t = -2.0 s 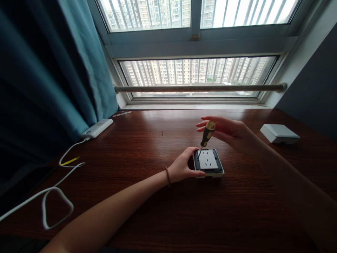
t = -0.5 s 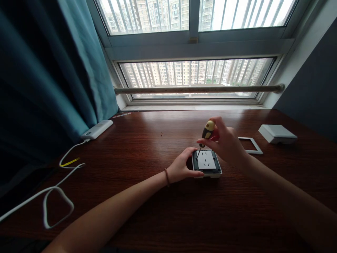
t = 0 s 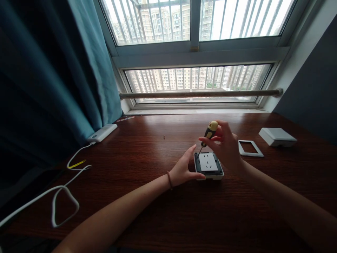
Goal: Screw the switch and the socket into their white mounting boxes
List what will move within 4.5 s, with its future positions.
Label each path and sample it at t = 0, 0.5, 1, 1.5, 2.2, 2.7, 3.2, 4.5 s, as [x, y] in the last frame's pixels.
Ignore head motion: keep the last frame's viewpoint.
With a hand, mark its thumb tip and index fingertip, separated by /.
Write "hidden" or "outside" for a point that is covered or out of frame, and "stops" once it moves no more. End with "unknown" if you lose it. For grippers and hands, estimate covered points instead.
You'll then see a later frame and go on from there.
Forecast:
yellow and black screwdriver: [207, 137] [181, 150] [165, 130] [177, 126] [190, 127] [198, 130] [200, 131] [208, 138]
small metal screw: [164, 138] [164, 138] [179, 133] [189, 129] [211, 134] [222, 153] [221, 154] hidden
left hand: [204, 178]/[197, 146] [184, 150]/[185, 148] [167, 134]/[163, 135] [188, 129]/[186, 130] [201, 130]/[200, 128] [207, 132]/[205, 130] [209, 135]/[207, 133] [220, 148]/[215, 143]
right hand: [201, 139]/[211, 126] [188, 169]/[188, 148] [207, 135]/[207, 129] [204, 135]/[201, 134] [209, 132]/[208, 130] [218, 157]/[220, 149] [219, 156]/[223, 148] [216, 160]/[218, 150]

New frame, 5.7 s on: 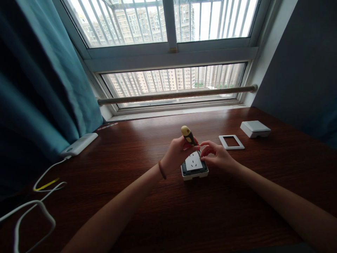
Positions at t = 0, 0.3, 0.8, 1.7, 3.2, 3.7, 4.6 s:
left hand: [202, 149]/[197, 144] [203, 150]/[199, 145] [203, 151]/[199, 146] [199, 144]/[198, 139] [203, 148]/[200, 142] [199, 141]/[199, 131] [203, 148]/[199, 139]
right hand: [201, 159]/[200, 146] [206, 175]/[197, 143] [204, 176]/[195, 145] stops

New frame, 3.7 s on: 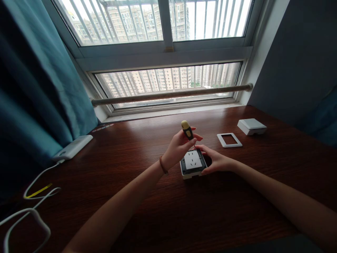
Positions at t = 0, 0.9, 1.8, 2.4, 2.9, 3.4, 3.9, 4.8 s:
yellow and black screwdriver: [190, 136] [193, 140] [194, 139] [188, 135] [188, 135] [190, 136] [196, 142] [188, 136]
left hand: [199, 140]/[198, 130] [202, 147]/[198, 138] [202, 144]/[200, 138] [198, 138]/[191, 133] [198, 139]/[191, 134] [200, 143]/[192, 136] [204, 147]/[202, 141] [198, 142]/[191, 137]

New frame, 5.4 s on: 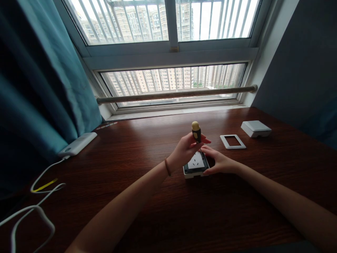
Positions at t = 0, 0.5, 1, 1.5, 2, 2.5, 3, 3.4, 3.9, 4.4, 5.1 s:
left hand: [208, 144]/[208, 141] [209, 150]/[203, 145] [205, 145]/[204, 135] [206, 145]/[202, 139] [203, 141]/[201, 134] [203, 141]/[200, 131] [204, 142]/[200, 132] [204, 143]/[200, 133] [203, 141]/[202, 132] [203, 139]/[202, 131] [205, 142]/[202, 133]

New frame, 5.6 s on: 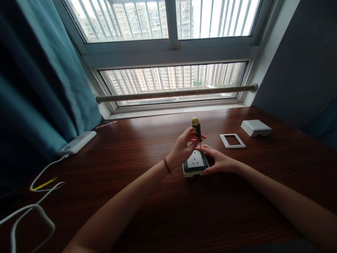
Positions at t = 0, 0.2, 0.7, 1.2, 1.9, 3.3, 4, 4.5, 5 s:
yellow and black screwdriver: [199, 134] [196, 135] [196, 133] [199, 134] [199, 135] [195, 135] [205, 139] [199, 134] [194, 136]
left hand: [203, 141]/[203, 133] [204, 141]/[202, 134] [201, 138]/[201, 131] [203, 141]/[201, 132] [204, 142]/[201, 133] [203, 142]/[200, 135] [207, 147]/[206, 139] [202, 141]/[204, 135] [202, 142]/[200, 136]

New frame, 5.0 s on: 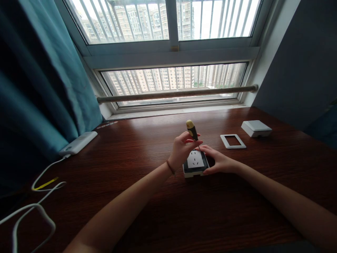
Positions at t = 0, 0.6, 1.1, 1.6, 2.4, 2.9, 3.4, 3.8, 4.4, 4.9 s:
yellow and black screwdriver: [195, 136] [194, 131] [197, 145] [204, 152] [213, 143] [214, 144] [214, 144] [216, 148] stops
left hand: [202, 142]/[200, 137] [199, 137]/[199, 129] [197, 147]/[205, 147] [198, 148]/[211, 142] [185, 144]/[188, 144] stops
right hand: [205, 175]/[195, 149] [205, 175]/[195, 149] [209, 148]/[202, 140] [205, 153]/[201, 148] [214, 148]/[215, 147] [215, 148]/[217, 150] [214, 147]/[218, 151] [222, 137]/[224, 132] [235, 147]/[230, 133] [232, 143]/[231, 131]

